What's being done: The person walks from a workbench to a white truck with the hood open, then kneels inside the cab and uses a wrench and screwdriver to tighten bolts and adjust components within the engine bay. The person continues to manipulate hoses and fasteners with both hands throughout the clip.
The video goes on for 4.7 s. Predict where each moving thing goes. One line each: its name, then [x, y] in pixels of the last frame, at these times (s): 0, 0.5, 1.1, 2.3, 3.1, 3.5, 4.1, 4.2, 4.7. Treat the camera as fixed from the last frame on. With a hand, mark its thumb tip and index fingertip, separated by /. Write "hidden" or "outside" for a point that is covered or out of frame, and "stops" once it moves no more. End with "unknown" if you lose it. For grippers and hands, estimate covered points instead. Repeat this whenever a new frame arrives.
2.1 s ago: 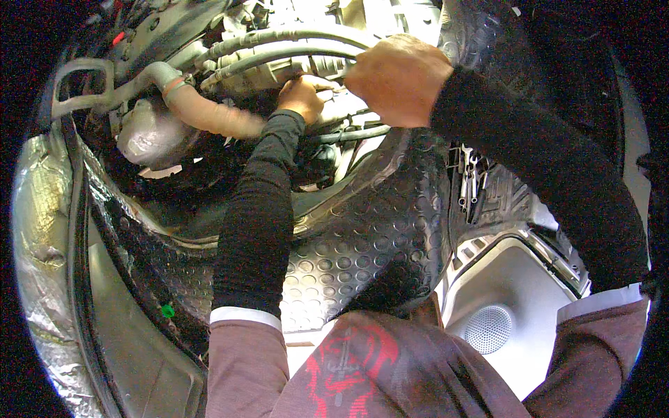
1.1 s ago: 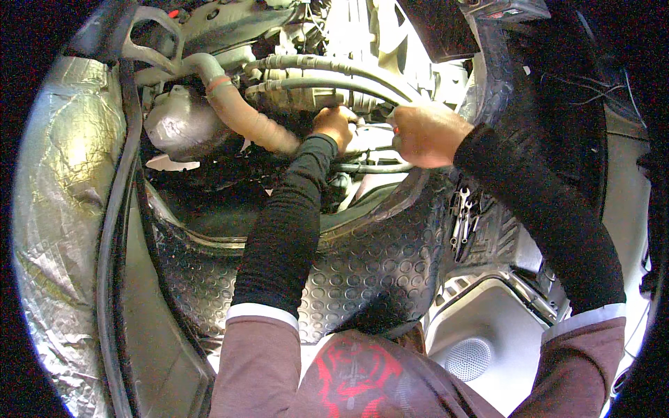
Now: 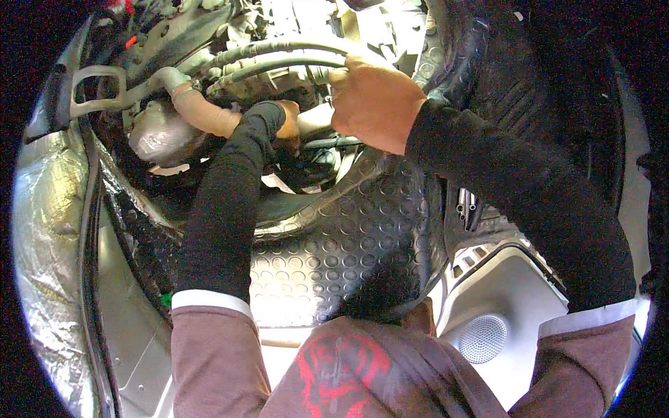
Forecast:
red-handled screwdriver: hidden [525, 184] [494, 186] hidden hidden hidden [454, 190] stops
left hand: [296, 146]/[287, 128] [295, 144]/[291, 125] [302, 149]/[291, 126] [251, 152]/[246, 153] [267, 154]/[252, 156] [263, 167]/[253, 168] [300, 161]/[296, 157] [308, 159]/[300, 155] [316, 156]/[308, 156]
right hand: [357, 114]/[365, 115] [515, 203]/[519, 178] [492, 196]/[497, 190] [305, 135]/[310, 132] [320, 126]/[321, 126] [307, 135]/[312, 136] [314, 120]/[318, 119] [306, 121]/[312, 123] [317, 137]/[313, 123]

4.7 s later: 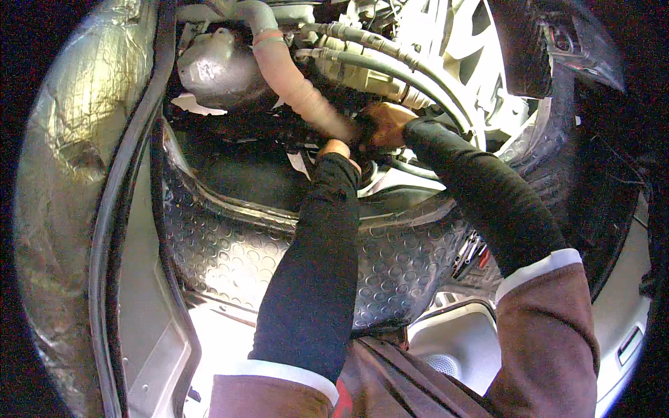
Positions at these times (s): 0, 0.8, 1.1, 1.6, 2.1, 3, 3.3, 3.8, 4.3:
left hand: [353, 159]/[342, 155] [352, 169]/[343, 158] [355, 141]/[359, 140] [368, 130]/[352, 143] [356, 143]/[337, 146] [347, 147]/[335, 145] [354, 148]/[343, 152] [367, 143]/[352, 141] [353, 150]/[340, 148]
right hand: [365, 144]/[365, 127] [356, 143]/[362, 134] [369, 139]/[363, 128] [366, 125]/[365, 124] [356, 130]/[361, 131] [358, 128]/[356, 126] [366, 133]/[358, 133] [369, 124]/[366, 121] [358, 128]/[356, 128]

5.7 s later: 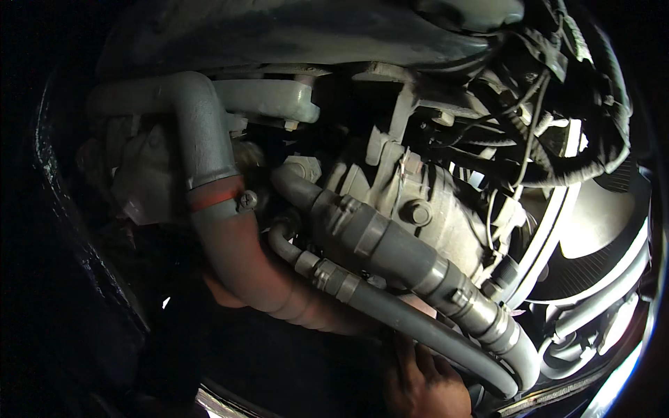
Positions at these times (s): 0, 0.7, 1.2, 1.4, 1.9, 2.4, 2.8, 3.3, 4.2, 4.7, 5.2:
left hand: [308, 254]/[311, 236] [325, 246]/[325, 229] [227, 216]/[221, 200] [272, 273]/[270, 247] [319, 328]/[314, 308] [359, 306]/[353, 290] [356, 280]/[354, 269] [369, 279]/[370, 267] [383, 288]/[381, 267] [388, 286]/[386, 266] [392, 286]/[390, 268]
right hand: [396, 381]/[400, 343] [394, 368]/[391, 327] [380, 309]/[376, 272] [392, 282]/[387, 244] [387, 313]/[384, 296] [414, 264]/[420, 245] [385, 288]/[387, 259] [397, 274]/[398, 253] [389, 288]/[398, 260] [388, 288]/[395, 275] [399, 278]/[402, 259]

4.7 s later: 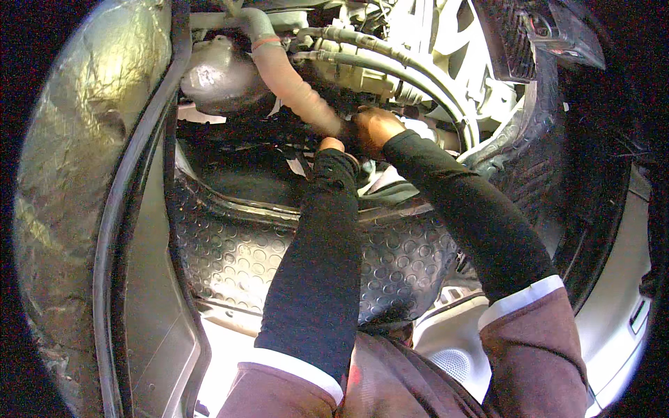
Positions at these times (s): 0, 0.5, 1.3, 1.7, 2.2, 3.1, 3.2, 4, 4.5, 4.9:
left hand: [360, 150]/[355, 142] [363, 149]/[359, 142] [364, 144]/[361, 141] [356, 145]/[353, 142] [360, 153]/[357, 152] [341, 152]/[339, 154] [347, 152]/[344, 154] [355, 152]/[350, 143] [351, 162]/[345, 147] [344, 166]/[338, 148]
right hand: [360, 141]/[362, 132] [366, 135]/[365, 124] [369, 135]/[372, 122] [360, 137]/[365, 130] [357, 116]/[361, 116] [347, 118]/[353, 121] [357, 118]/[358, 117] [360, 139]/[364, 123] [362, 137]/[362, 131] [367, 131]/[365, 120]

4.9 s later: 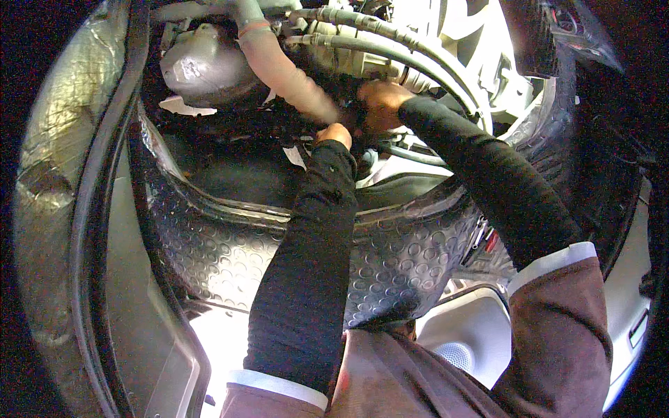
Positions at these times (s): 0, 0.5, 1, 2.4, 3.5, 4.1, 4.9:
left hand: [344, 155]/[338, 136] [337, 151]/[328, 131] [339, 157]/[331, 139] [321, 148]/[319, 145] [336, 173]/[335, 158] [308, 132]/[312, 125] [271, 140]/[255, 126]
right hand: [368, 119]/[365, 107] [349, 124]/[350, 122] [359, 120]/[360, 109] [352, 128]/[351, 115] [353, 139]/[358, 122] [371, 122]/[370, 109] [363, 128]/[368, 106]

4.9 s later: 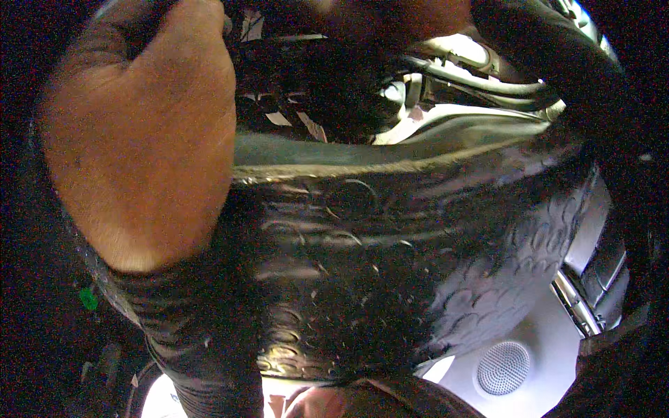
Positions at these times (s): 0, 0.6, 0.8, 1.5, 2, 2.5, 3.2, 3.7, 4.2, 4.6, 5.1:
left hand: [205, 11]/[183, 15] [214, 8]/[205, 2] [229, 15]/[217, 11] [320, 54]/[334, 58] [309, 57]/[325, 61] [323, 46]/[350, 50] [313, 54]/[337, 55] [314, 53]/[341, 58] [329, 51]/[339, 61] [320, 58]/[323, 68] [299, 68]/[313, 77]
right hand: [392, 42]/[392, 17] [376, 42]/[384, 16] [388, 43]/[381, 25] [364, 62]/[365, 48] [369, 71]/[369, 57] [369, 67]/[376, 51] [368, 83]/[369, 75] [359, 77]/[348, 67] [362, 80]/[344, 66] [362, 82]/[355, 68] [362, 70]/[358, 52]

